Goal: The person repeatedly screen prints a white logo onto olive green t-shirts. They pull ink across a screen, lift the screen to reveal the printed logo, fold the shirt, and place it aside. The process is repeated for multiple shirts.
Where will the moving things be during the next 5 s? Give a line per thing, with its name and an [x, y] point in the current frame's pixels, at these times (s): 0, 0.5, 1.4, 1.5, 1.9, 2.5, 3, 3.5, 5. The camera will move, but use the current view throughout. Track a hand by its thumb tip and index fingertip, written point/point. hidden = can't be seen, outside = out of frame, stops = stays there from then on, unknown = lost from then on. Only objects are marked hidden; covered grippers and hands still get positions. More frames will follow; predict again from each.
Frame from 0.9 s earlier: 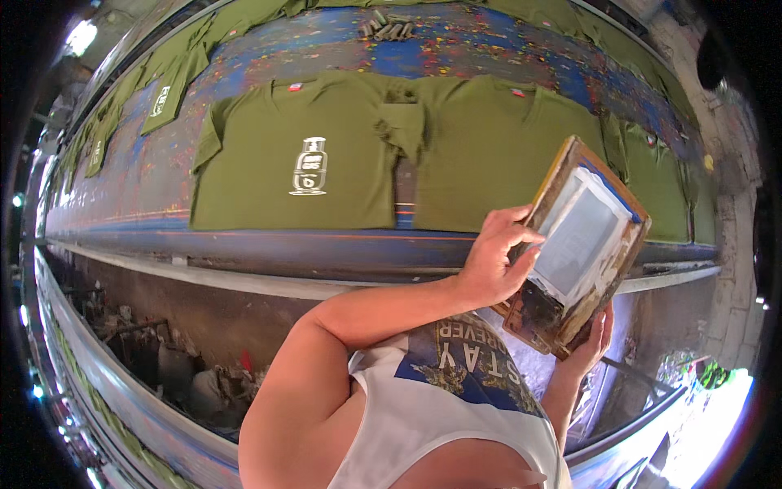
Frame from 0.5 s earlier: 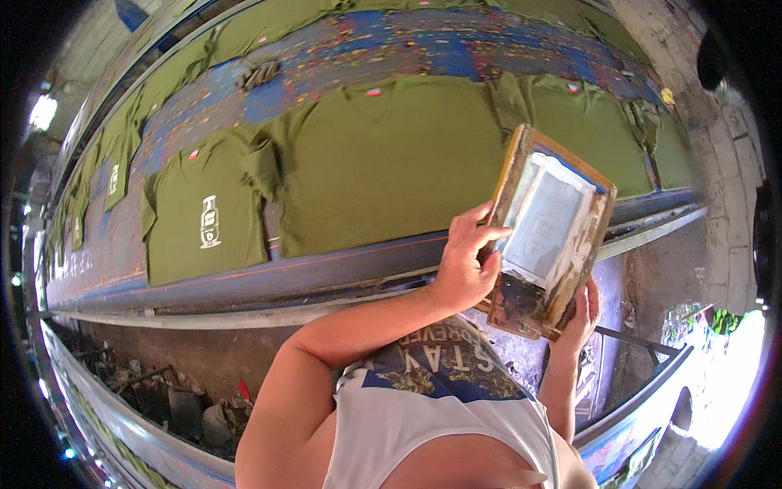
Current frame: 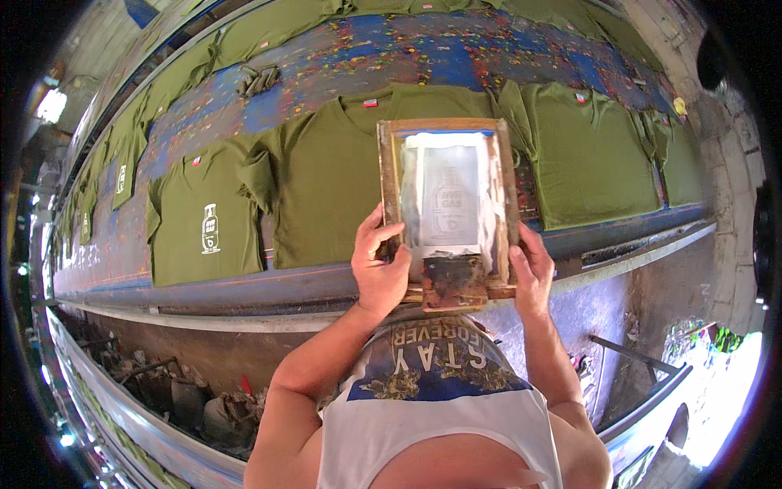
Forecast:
wooden screen printing frame: [447, 210] [431, 192] [432, 185] [433, 186] [432, 188] [429, 183] [432, 185] [436, 189] [429, 185]
small dark squeegee: [453, 281] [445, 259] [438, 257] [438, 256] [440, 242] [434, 199] [431, 160] [437, 247] [444, 245]
left hand: [403, 246]/[402, 226] [393, 233]/[392, 217] [390, 233]/[387, 220] [390, 233]/[387, 220] [392, 231]/[386, 216] [386, 224]/[370, 191] [384, 226]/[366, 197] [378, 215]/[361, 192] [224, 283]/[209, 263]
right hand: [511, 248]/[515, 224] [491, 228]/[499, 200] [469, 282]/[461, 247] [465, 286]/[448, 261] [469, 260]/[447, 239] [459, 222]/[436, 199] [452, 170]/[430, 158] [449, 277]/[432, 252] [283, 262]/[277, 258]

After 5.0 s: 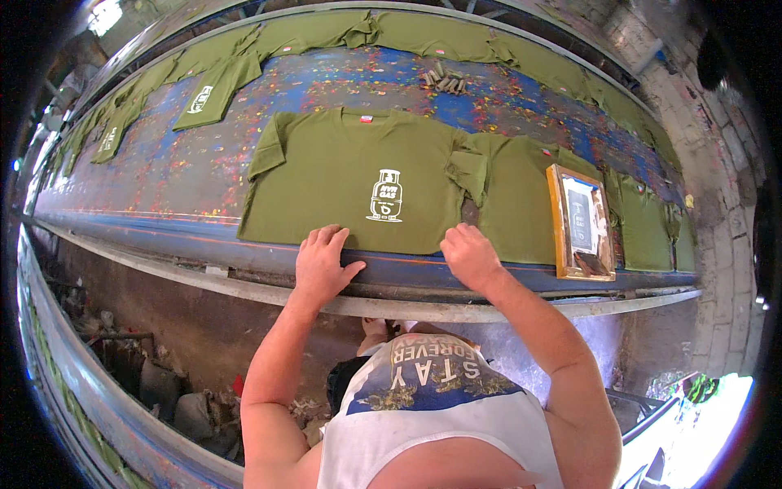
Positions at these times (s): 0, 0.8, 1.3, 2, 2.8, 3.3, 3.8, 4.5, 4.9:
olive t-shirt with white logo: [358, 181] [402, 155] [303, 137] [168, 194] [191, 123] [188, 121] [218, 76] [243, 87] [244, 89]
left hand: [356, 261]/[345, 232] [356, 126]/[368, 96] [245, 67]/[256, 52] [119, 198]/[121, 197] [169, 77]/[168, 80] [161, 79]/[161, 81] [176, 35]/[179, 36] [211, 128]/[211, 122] [214, 146]/[206, 125]
right hand: [450, 253]/[448, 247] [403, 235]/[406, 216] [363, 175]/[364, 164] [250, 172]/[263, 139] [246, 95]/[238, 82] [234, 124]/[234, 108] [252, 25]/[246, 15] [272, 121]/[267, 119] [279, 164]/[276, 145]

